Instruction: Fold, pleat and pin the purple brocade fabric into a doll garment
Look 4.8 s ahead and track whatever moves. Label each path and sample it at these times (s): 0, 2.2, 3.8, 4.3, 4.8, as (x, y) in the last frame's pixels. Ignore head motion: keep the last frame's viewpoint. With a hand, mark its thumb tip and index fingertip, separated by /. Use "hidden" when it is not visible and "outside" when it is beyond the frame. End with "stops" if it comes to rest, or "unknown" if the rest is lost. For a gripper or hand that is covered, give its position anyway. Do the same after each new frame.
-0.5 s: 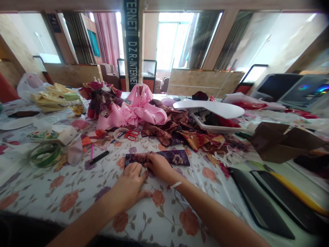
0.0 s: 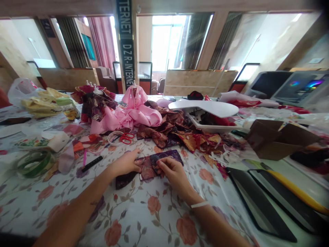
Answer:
left hand: (141, 169)/(142, 157) (149, 162)/(146, 159) (153, 169)/(146, 165) stops

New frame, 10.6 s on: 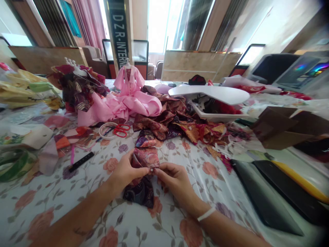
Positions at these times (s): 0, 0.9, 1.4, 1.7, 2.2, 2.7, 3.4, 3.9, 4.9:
purple brocade fabric piece: (143, 166) (143, 166) (144, 166) (144, 165) (144, 167) (144, 166) (145, 168) (146, 171) (145, 173)
left hand: (152, 168)/(145, 158) (150, 164)/(141, 158) (152, 168)/(144, 160) (150, 165)/(143, 159) (150, 166)/(140, 164) (149, 165)/(141, 162) (137, 154)/(133, 159) (131, 169)/(142, 163) (150, 166)/(151, 168)
right hand: (153, 168)/(153, 172) (155, 169)/(151, 167) (157, 170)/(151, 169) (161, 166)/(155, 167) (229, 141)/(227, 142) (206, 141)/(204, 144) (157, 167)/(154, 170) (155, 169)/(154, 172) (157, 169)/(161, 178)

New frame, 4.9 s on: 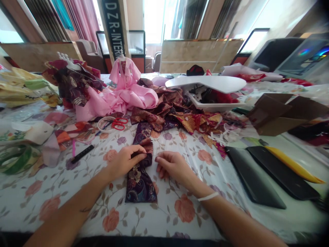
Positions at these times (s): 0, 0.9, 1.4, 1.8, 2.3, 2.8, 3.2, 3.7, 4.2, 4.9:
left hand: (147, 154)/(148, 156) (139, 161)/(139, 159) (141, 179)/(140, 169) (141, 173)/(142, 168) (143, 166)/(141, 167) (144, 168)/(141, 167) (144, 168)/(143, 168) (142, 168)/(144, 168) (149, 167)/(144, 167) (150, 170)/(146, 169)
right hand: (153, 157)/(157, 165) (147, 162)/(151, 166) (146, 162)/(147, 162) (147, 164)/(145, 159) (148, 164)/(145, 159) (150, 167)/(145, 157) (151, 166)/(149, 154) (150, 167)/(145, 152) (160, 153)/(154, 151) (170, 145)/(166, 139)

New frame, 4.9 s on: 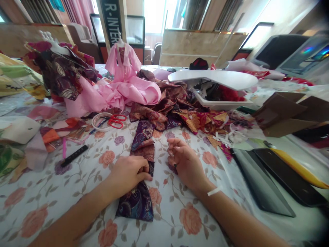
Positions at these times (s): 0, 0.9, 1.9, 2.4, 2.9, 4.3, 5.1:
left hand: (151, 174)/(146, 173) (102, 130)/(105, 141) (158, 162)/(174, 149) (129, 138)/(123, 118) (130, 139)/(127, 122) (147, 175)/(145, 172) (147, 182)/(146, 170)
right hand: (176, 148)/(171, 141) (175, 148)/(169, 144) (168, 154)/(167, 162) (241, 137)/(242, 138) (239, 139)/(239, 140) (154, 200)/(149, 178) (158, 189)/(151, 182)

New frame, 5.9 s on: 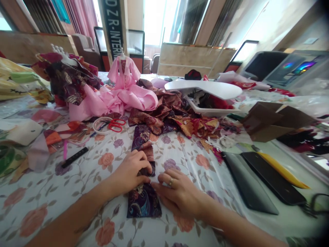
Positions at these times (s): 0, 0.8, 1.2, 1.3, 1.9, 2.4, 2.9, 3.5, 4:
purple brocade fabric piece: (143, 169) (145, 171) (145, 171) (145, 171) (149, 172) (147, 166) (143, 162) (157, 143) (157, 145)
left hand: (150, 178)/(150, 174) (150, 175)/(143, 165) (144, 170)/(141, 172) (146, 179)/(143, 178) (141, 200)/(141, 177) (127, 195)/(139, 182) (130, 170)/(131, 155) (133, 141)/(133, 141) (141, 140)/(138, 139)
right hand: (160, 191)/(152, 187) (156, 195)/(156, 202) (159, 194)/(150, 187) (159, 194)/(150, 189) (160, 184)/(154, 181) (149, 161)/(145, 159) (153, 150)/(153, 153) (165, 150)/(169, 155) (166, 150)/(170, 157)

